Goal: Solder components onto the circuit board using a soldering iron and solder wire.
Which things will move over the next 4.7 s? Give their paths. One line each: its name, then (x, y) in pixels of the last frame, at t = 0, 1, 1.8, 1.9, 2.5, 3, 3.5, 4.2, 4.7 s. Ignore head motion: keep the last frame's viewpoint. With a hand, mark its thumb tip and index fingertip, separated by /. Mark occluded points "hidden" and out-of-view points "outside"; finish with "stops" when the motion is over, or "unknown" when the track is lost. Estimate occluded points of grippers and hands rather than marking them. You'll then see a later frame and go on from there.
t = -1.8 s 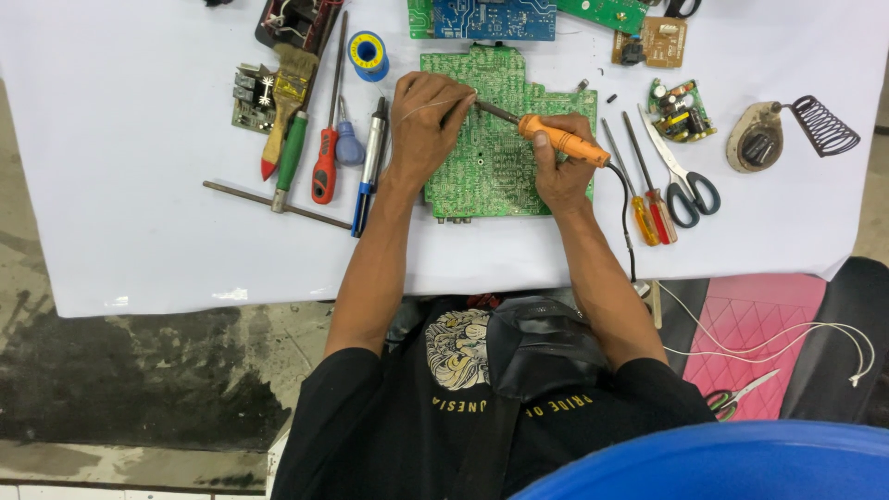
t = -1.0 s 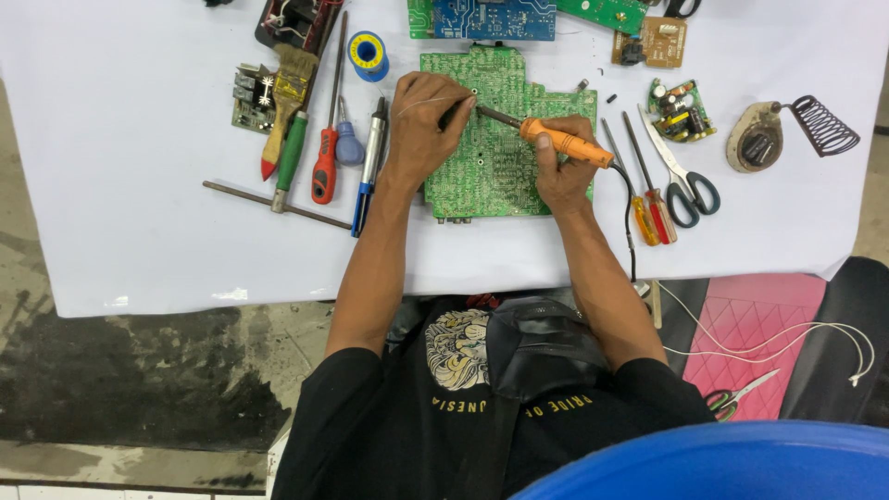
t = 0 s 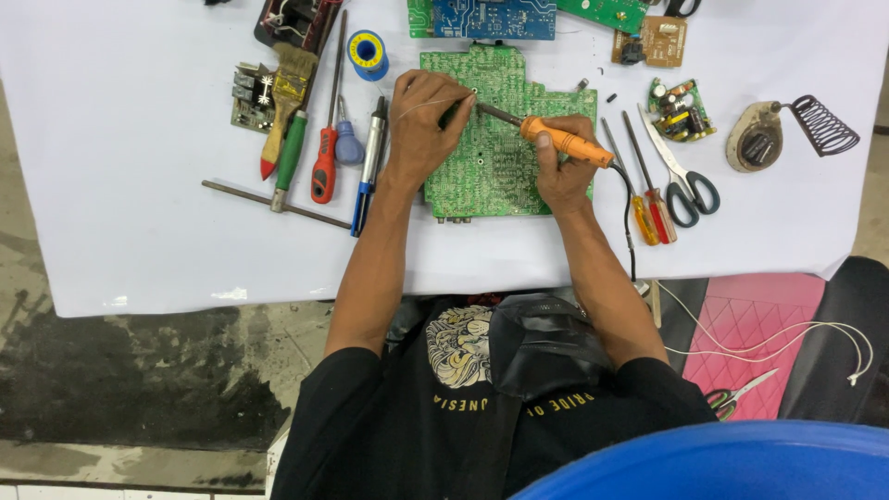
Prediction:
orange soldering iron: (547, 135) (551, 136) (549, 154) stops
strand of solder wire: (432, 101) (430, 101) (426, 118) (429, 120) (429, 125) (430, 123) (430, 123) (430, 118) (428, 115)
left hand: (473, 94)/(472, 94) (472, 102)/(470, 102) (462, 112)/(464, 110) (470, 114)/(468, 108) (471, 120)/(470, 114) (472, 119)/(472, 113) (472, 122)/(472, 115) (472, 119)/(473, 115) (468, 113)/(467, 111)
right hand: (546, 134)/(547, 125) (551, 137)/(552, 126) (549, 157)/(551, 144) (544, 157)/(547, 141) stops

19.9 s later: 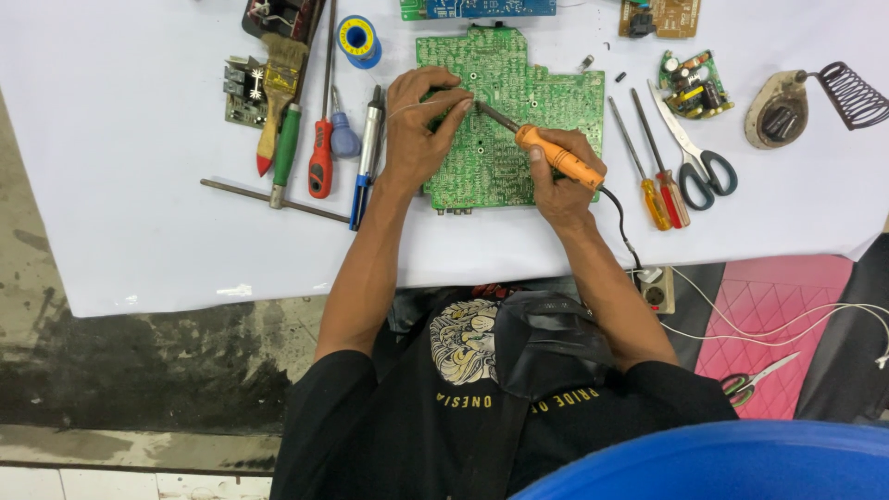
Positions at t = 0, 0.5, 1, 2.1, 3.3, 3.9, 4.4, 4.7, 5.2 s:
orange soldering iron: (540, 144) (540, 145) (537, 145) (559, 114) (528, 119) (541, 160) (544, 158) stops
strand of solder wire: (429, 101) (429, 101) (428, 101) (440, 110) (434, 115) (411, 113) (416, 132) stops
left hand: (470, 102)/(471, 93) (469, 101)/(470, 95) (469, 102)/(470, 95) (483, 111)/(486, 104) (478, 125)/(478, 127) (454, 113)/(449, 112) (463, 116)/(459, 115) stops
right hand: (537, 148)/(542, 133) (538, 147)/(543, 134) (535, 148)/(540, 134) (548, 132)/(554, 110) (507, 136)/(514, 118) (542, 170)/(540, 144) (551, 164)/(545, 145) stops

